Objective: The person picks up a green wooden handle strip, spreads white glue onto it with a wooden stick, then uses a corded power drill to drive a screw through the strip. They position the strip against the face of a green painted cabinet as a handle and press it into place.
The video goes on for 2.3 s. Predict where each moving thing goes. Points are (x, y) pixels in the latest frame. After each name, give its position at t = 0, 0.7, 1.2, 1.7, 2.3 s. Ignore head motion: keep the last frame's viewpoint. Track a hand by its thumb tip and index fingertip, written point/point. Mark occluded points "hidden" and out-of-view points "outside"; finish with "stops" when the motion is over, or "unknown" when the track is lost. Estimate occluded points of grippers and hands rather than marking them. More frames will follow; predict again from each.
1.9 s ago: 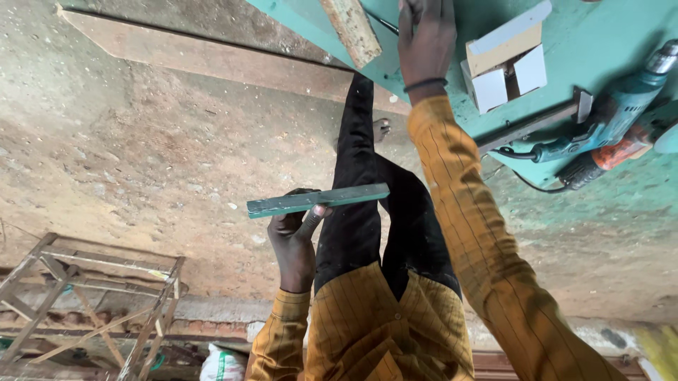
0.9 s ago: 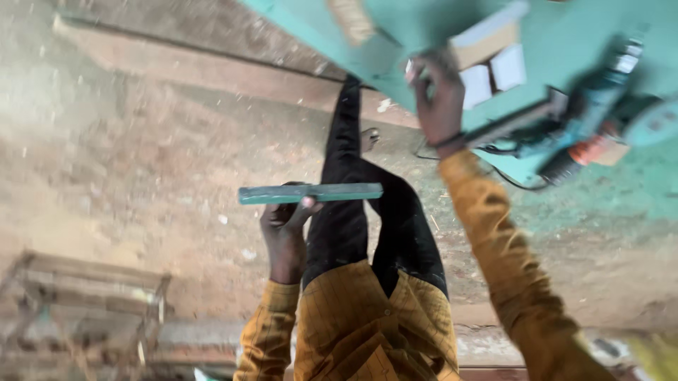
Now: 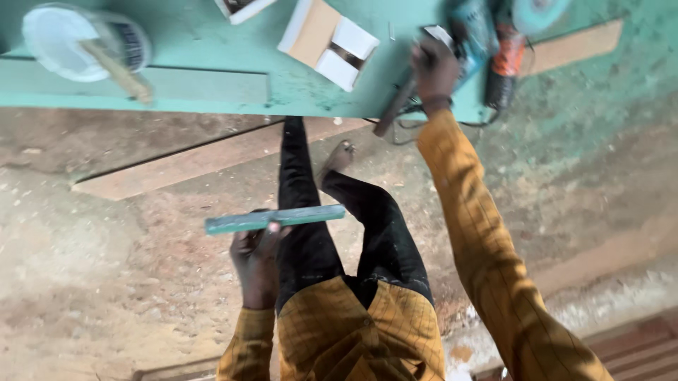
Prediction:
green wooden handle strip: (275, 219) (242, 268) outside outside outside
long metal screw: hidden (362, 231) outside outside (120, 151)
left hand: (273, 226)/(268, 213) (242, 280)/(224, 242) outside outside outside
right hand: (410, 37)/(416, 34) (370, 229)/(367, 224) outside outside (137, 163)/(140, 151)

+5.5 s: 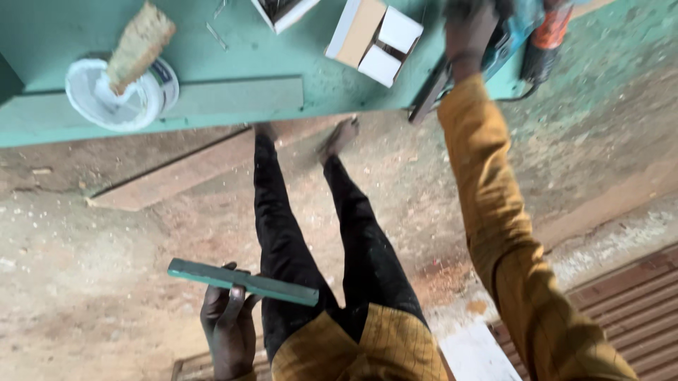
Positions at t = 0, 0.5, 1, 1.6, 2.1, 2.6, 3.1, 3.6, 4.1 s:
green wooden handle strip: (244, 282) (259, 273) (245, 275) (233, 283) (236, 283) (222, 279) (152, 187) (155, 145) (156, 142)
wooden glue stick: (139, 48) (139, 48) (139, 48) (139, 48) (139, 48) (139, 48) (139, 48) (135, 2) (99, 9)
long metal screw: hidden (419, 3) outside outside hidden hidden hidden (60, 87) hidden
left hand: (237, 288)/(232, 266) (251, 279)/(247, 260) (238, 283)/(235, 267) (228, 290)/(224, 270) (228, 289)/(225, 267) (216, 286)/(214, 266) (156, 200)/(148, 172) (141, 154)/(143, 124) (141, 151)/(145, 122)

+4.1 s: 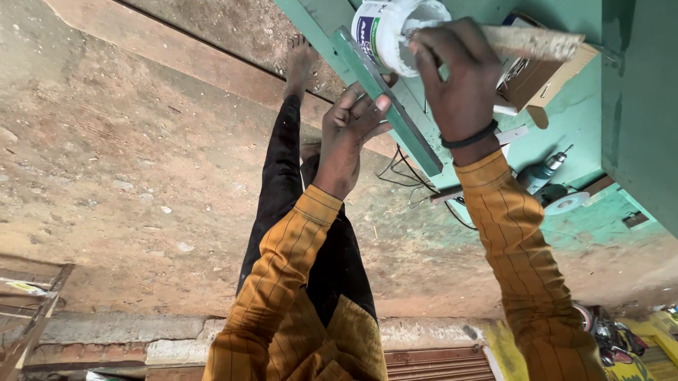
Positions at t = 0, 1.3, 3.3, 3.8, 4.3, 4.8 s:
green wooden handle strip: (388, 102) (348, 166) outside outside outside outside
wooden glue stick: (503, 41) (504, 83) stops
left hand: (384, 101)/(383, 76) (346, 165)/(346, 150) outside outside outside outside/(360, 380)
right hand: (423, 49)/(424, 44) (537, 102)/(543, 105) unknown

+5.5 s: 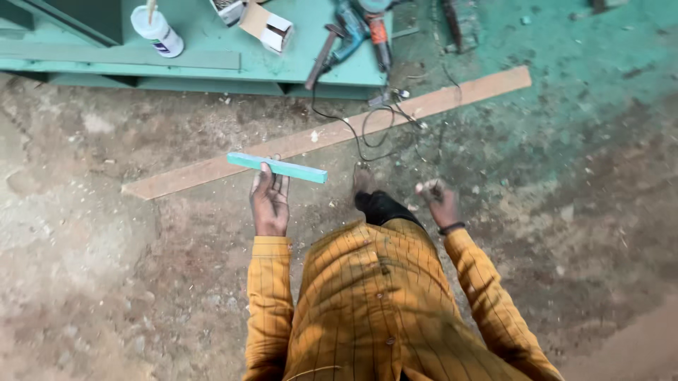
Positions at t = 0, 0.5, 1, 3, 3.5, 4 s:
green wooden handle strip: (276, 167) (242, 135) (180, 89) (228, 151) stops
left hand: (263, 169)/(267, 159) (226, 138)/(229, 138) (167, 89)/(170, 87) (222, 151)/(224, 150) stops
right hand: (416, 185)/(415, 180) (365, 59)/(358, 72) (340, 3)/(337, 25) unknown

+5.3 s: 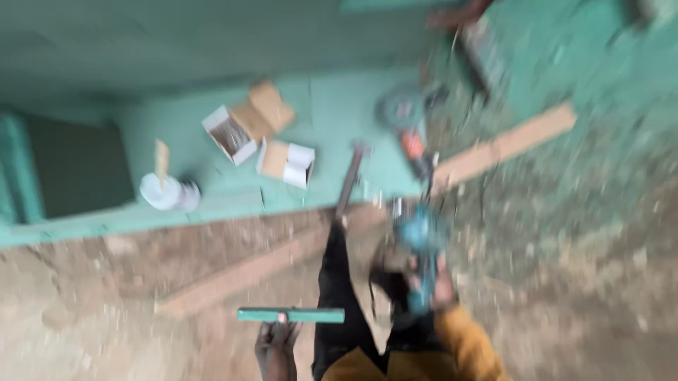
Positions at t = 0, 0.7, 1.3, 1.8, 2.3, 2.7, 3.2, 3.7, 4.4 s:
green wooden handle strip: (290, 315) (255, 272) (359, 290) (407, 285) (435, 232) (457, 237) (461, 244) (442, 216) (448, 221)
teal corded power drill: (422, 241) outside outside outside outside outside outside outside outside
long metal screw: hidden (481, 179) (516, 196) (500, 235) (509, 200) (537, 207) (535, 216) (525, 213) (557, 232)
left hand: (279, 318)/(281, 313) (239, 297)/(246, 262) (326, 326)/(333, 273) (393, 317)/(372, 265) (434, 256)/(402, 227) (470, 264)/(424, 202) (474, 264)/(432, 199) (447, 231)/(416, 200) (455, 224)/(444, 209)
right hand: (443, 248)/(406, 252) outside/(546, 335) outside outside outside outside outside outside outside

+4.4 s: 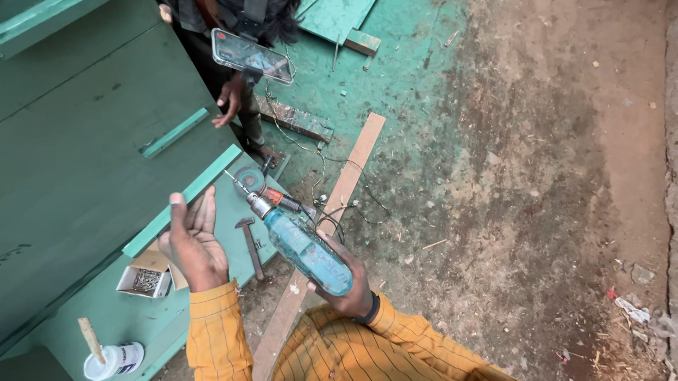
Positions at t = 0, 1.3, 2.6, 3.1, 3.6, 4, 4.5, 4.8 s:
green wooden handle strip: (182, 201) (203, 202) (194, 157) (191, 156) (187, 154) stops
teal corded power drill: (306, 252) (323, 246) (311, 219) (315, 219) (300, 217) (304, 216) (300, 220) (307, 224)
long metal screw: (230, 176) (243, 187) (269, 165) (268, 163) (253, 167) (253, 171) stops
left hand: (173, 198)/(187, 199) (192, 201)/(206, 202) (196, 158)/(192, 153) (194, 157)/(195, 156) (189, 154)/(192, 155) stops
right hand: (310, 285)/(322, 234) (323, 278)/(331, 229) (300, 235)/(307, 227) (299, 242)/(313, 226) (283, 233)/(301, 215) (286, 237)/(300, 226) (297, 215)/(294, 229) (305, 218)/(300, 231)

